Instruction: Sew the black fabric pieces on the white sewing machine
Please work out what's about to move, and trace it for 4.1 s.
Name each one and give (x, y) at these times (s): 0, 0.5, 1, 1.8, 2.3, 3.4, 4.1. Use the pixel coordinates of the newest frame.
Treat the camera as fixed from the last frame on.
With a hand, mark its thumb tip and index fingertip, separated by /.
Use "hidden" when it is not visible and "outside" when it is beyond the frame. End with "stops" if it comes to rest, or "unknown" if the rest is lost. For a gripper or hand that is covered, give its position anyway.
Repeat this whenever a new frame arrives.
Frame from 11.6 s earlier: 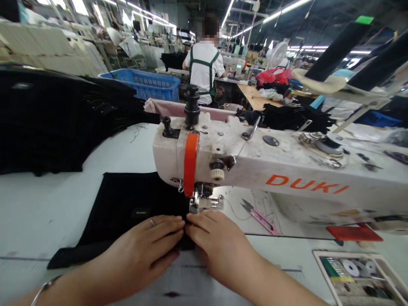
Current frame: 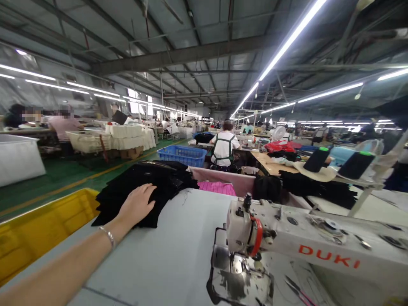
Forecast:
black fabric piece with label: (140, 185) (150, 183) (197, 274) outside outside outside outside
left hand: (159, 199)/(158, 188) (153, 168)/(151, 167) (202, 294)/(207, 263) (213, 290)/(212, 278) (216, 294)/(211, 286) (212, 305)/(209, 302) (214, 262)/(214, 265)

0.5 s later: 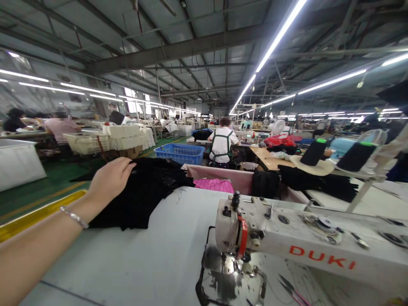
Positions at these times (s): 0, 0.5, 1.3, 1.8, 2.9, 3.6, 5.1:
black fabric piece with label: (137, 183) (187, 275) outside outside outside outside (182, 274)
left hand: (140, 168)/(139, 166) (193, 294)/(199, 263) (195, 296)/(198, 281) (195, 302)/(194, 292) outside (205, 261)/(206, 264) (216, 269)/(224, 269)

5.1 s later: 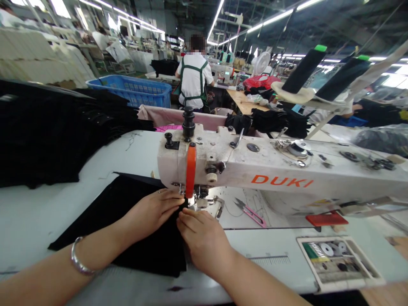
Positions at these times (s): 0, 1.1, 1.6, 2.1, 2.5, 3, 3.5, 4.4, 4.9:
black fabric piece with label: (131, 219) (129, 221) (129, 222) (134, 216) (138, 205) (137, 205) (138, 195) (135, 169) (124, 180)
left hand: (175, 206)/(184, 204) (158, 255)/(171, 236) (149, 267)/(181, 249) (158, 254)/(185, 242) (162, 247)/(183, 240) (170, 252)/(184, 250) (169, 233)/(185, 235) (180, 198)/(183, 188) (166, 196)/(182, 200)
right hand: (184, 233)/(174, 223) (185, 279)/(186, 261) (176, 280)/(177, 286) (178, 268)/(177, 275) (183, 260)/(176, 259) (184, 259)/(179, 261) (187, 249)/(181, 244) (191, 220)/(183, 217) (198, 214)/(191, 216)

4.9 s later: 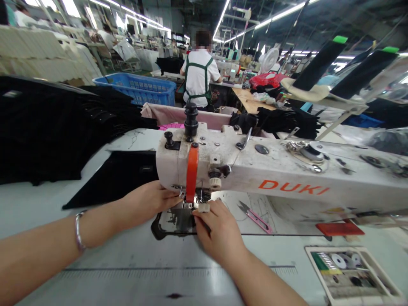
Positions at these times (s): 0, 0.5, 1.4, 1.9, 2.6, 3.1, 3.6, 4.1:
black fabric piece with label: (124, 178) (126, 261) (144, 247) (137, 260) (137, 270) (137, 263) (145, 232) (149, 207)
left hand: (167, 196)/(183, 200) (169, 224)/(184, 210) unknown
right hand: (200, 216)/(192, 218) (206, 208)/(199, 210) (185, 239)/(185, 241) (170, 303)/(180, 294) outside outside (181, 299)/(175, 304) (187, 259)/(180, 253)

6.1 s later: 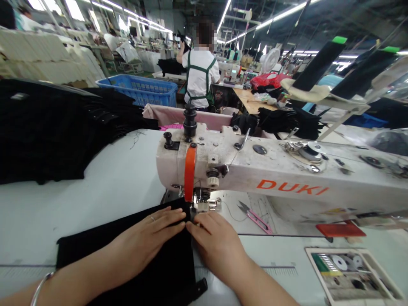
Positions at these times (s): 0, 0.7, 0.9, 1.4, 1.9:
black fabric piece with label: (134, 255) (127, 239) (130, 231) (133, 201) (140, 181)
left hand: (156, 234)/(186, 227) (172, 287)/(186, 261) (173, 266)/(187, 246) (179, 227)/(189, 217) (170, 213)/(178, 213)
right hand: (198, 227)/(188, 225) (191, 267)/(193, 271) (182, 261)/(183, 253) (187, 228)/(187, 221) (198, 210)/(201, 216)

